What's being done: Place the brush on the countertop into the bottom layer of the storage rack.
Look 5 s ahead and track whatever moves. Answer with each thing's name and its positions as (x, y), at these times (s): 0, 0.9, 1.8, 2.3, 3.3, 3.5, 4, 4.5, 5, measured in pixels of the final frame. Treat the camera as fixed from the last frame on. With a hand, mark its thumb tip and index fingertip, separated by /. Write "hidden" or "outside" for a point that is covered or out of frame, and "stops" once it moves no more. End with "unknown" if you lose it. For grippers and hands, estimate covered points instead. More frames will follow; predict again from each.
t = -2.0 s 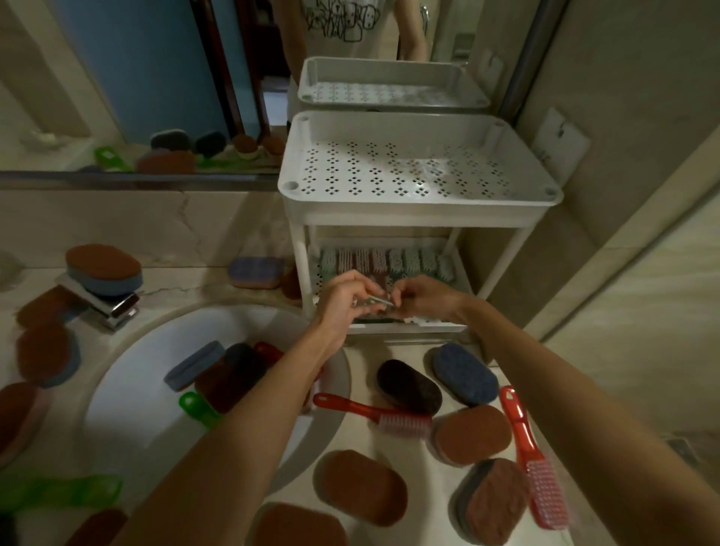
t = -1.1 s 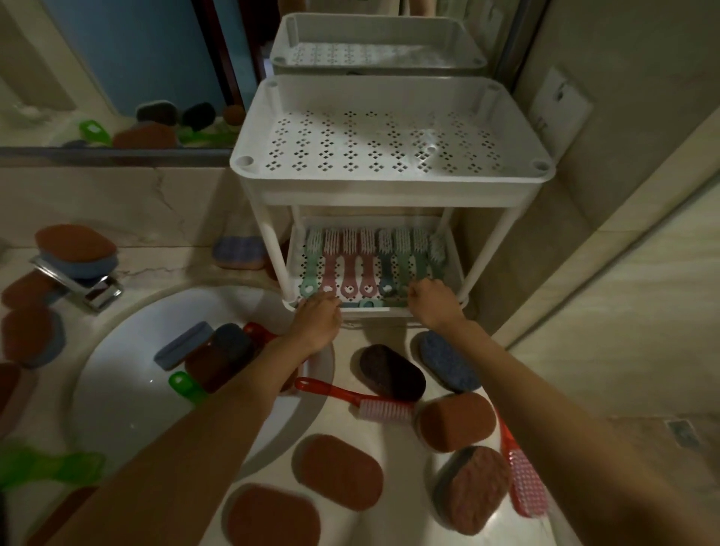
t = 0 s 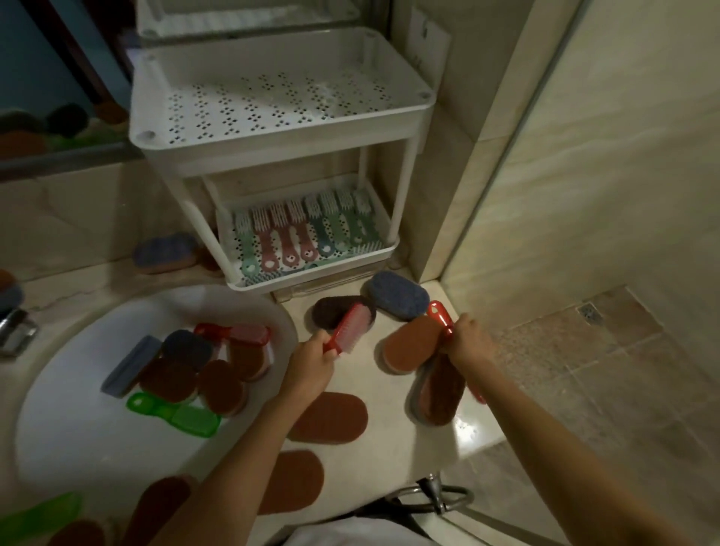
red scrub brush: (341, 338) (305, 313) (227, 328) (206, 341) (249, 271) (278, 246) (281, 255) (280, 254) (264, 254)
red scrub brush: (454, 343) (352, 307) (316, 256) (280, 246) (269, 236) stops
left hand: (330, 347)/(333, 347) (327, 300)/(316, 287) (234, 302)/(241, 317) (217, 318)/(217, 320) (245, 264)/(217, 254) (259, 255)/(249, 249) (259, 269)/(268, 264) (266, 277)/(271, 268) (191, 331)/(204, 314)
right hand: (451, 335)/(461, 326) (345, 306)/(340, 283) (301, 259)/(307, 251) (274, 260)/(259, 233) (270, 300)/(267, 280) (297, 265)/(295, 248) (281, 234)/(269, 216) (295, 238)/(271, 230) (236, 310)/(230, 300)

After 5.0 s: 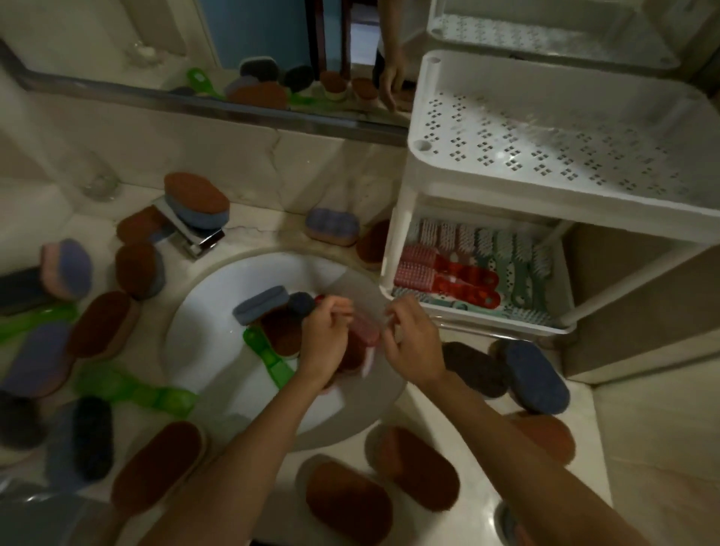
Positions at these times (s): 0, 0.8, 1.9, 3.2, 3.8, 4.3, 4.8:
red scrub brush: (354, 323) (338, 312) (418, 313) (488, 270) (499, 268) (506, 271) (506, 271)
green scrub brush: (270, 359) (273, 362) (336, 340) (418, 299) (444, 288) (494, 285) (504, 293)
left hand: (335, 317)/(353, 307) (262, 392)/(271, 387) (363, 339)/(358, 305) (455, 301)/(448, 266) (477, 297)/(475, 266) (490, 284)/(493, 269) (491, 300)/(491, 283)
right hand: (386, 322)/(385, 310) (348, 323)/(354, 312) (416, 336)/(430, 306) (493, 270)/(487, 259) (515, 296)/(519, 256) (534, 304)/(536, 282) (544, 301)/(545, 276)

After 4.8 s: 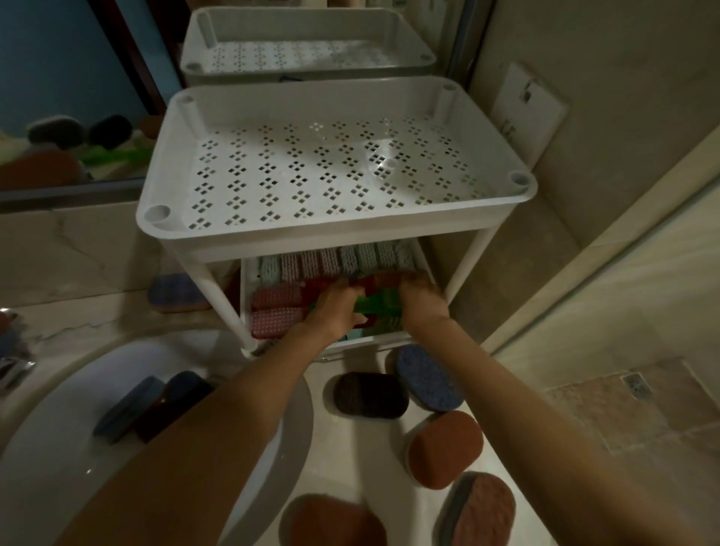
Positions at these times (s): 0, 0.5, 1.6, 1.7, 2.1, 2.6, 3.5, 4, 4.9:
green scrub brush: outside outside outside outside outside outside outside outside (338, 395)
green scrub brush: outside outside outside outside outside outside outside outside (305, 421)
left hand: (366, 318)/(362, 299) (355, 318)/(343, 270) (170, 475)/(181, 460) (112, 524)/(128, 508) outside outside outside outside (349, 383)/(343, 391)
right hand: (411, 302)/(407, 276) (413, 302)/(411, 278) (227, 456)/(223, 432) (183, 494)/(183, 468) outside outside outside outside (389, 372)/(367, 328)

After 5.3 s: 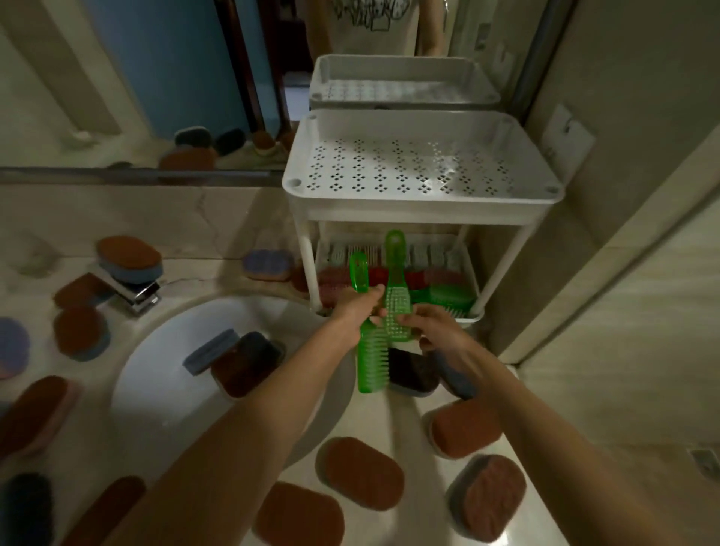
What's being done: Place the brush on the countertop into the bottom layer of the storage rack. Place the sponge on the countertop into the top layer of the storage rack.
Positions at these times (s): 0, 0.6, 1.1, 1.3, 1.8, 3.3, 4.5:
green scrub brush: (396, 287) (373, 271) (369, 271) (369, 271) (370, 278) stops
green scrub brush: (367, 324) (352, 316) (356, 317) (359, 314) (402, 287) (394, 278) (393, 282)
brown and yellow oval sponge: (299, 517) (299, 517) (299, 517) (299, 517) (299, 517) (299, 517) (279, 529)
left hand: (384, 287)/(385, 294) (349, 269)/(352, 281) (344, 272)/(349, 279) (342, 272)/(347, 273) (376, 251)/(379, 254) (353, 295)/(362, 283) (202, 539)/(180, 508)
right hand: (396, 320)/(404, 324) (378, 296)/(390, 290) (384, 304)/(393, 311) (394, 296)/(394, 305) (391, 303)/(405, 295) (401, 292)/(408, 280) outside/(287, 491)

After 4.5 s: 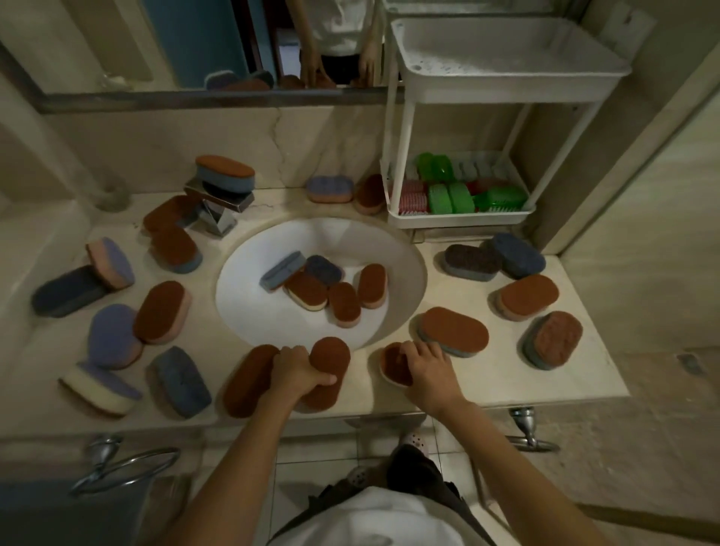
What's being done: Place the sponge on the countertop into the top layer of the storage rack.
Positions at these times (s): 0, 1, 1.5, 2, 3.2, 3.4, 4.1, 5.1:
brown and pink oval sponge: (325, 373) outside (440, 61) (430, 53) (424, 52) (422, 52) (419, 47) (419, 47)
brown and yellow oval sponge: (401, 365) (500, 2) (497, 24) (489, 36) (466, 44) (467, 42) (475, 41) (475, 41)
brown and blue-grey oval sponge: (453, 331) (453, 331) (453, 331) (453, 331) (453, 331) (453, 331) (453, 331) (438, 300)
left hand: (343, 375)/(311, 364) outside (443, 18)/outside (447, 56)/(460, 22) (451, 49)/(430, 29) (448, 51)/(429, 29) (429, 147)/(437, 147) (448, 293)/(425, 286)
right hand: (405, 380)/(399, 342) outside outside/(516, 1) (481, 14)/(502, 16) (463, 39)/(468, 27) (461, 34)/(460, 32) (474, 201)/(470, 186) (496, 302)/(497, 296)

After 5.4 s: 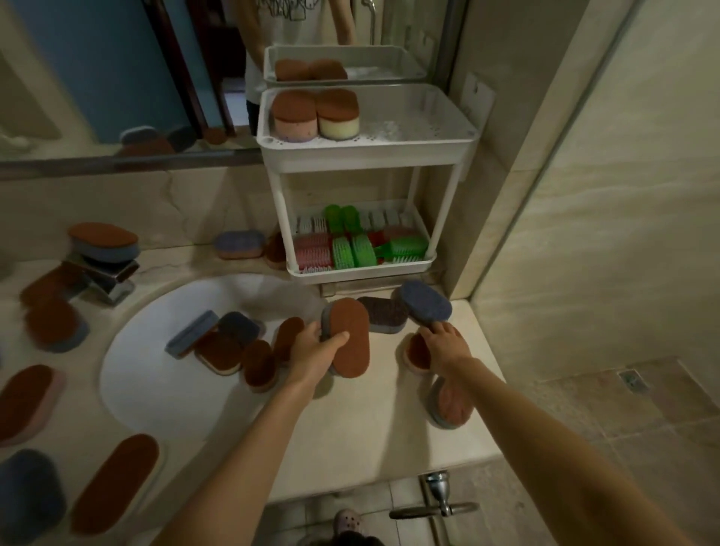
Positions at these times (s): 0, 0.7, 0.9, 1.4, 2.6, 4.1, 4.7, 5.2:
brown and blue-grey oval sponge: (347, 337) (359, 134) (339, 49) (325, 64) (408, 55) (408, 93) (415, 106) (415, 106)
brown and pink oval sponge: (429, 349) (410, 164) (406, 82) (382, 108) (379, 106) (373, 98) (375, 109) (375, 109)
left hand: (346, 328)/(333, 322) (351, 125)/(348, 120) (332, 33)/(331, 45) (323, 54)/(324, 73) (382, 53)/(388, 50) (383, 119)/(385, 89) (358, 184)/(371, 184) (327, 328)/(331, 326)
right hand: (421, 358)/(419, 326) (390, 185)/(432, 174) (390, 77)/(426, 90) (365, 77)/(397, 106) (407, 74)/(427, 49) (396, 113)/(414, 94) (376, 259)/(374, 237) (370, 336)/(377, 310)

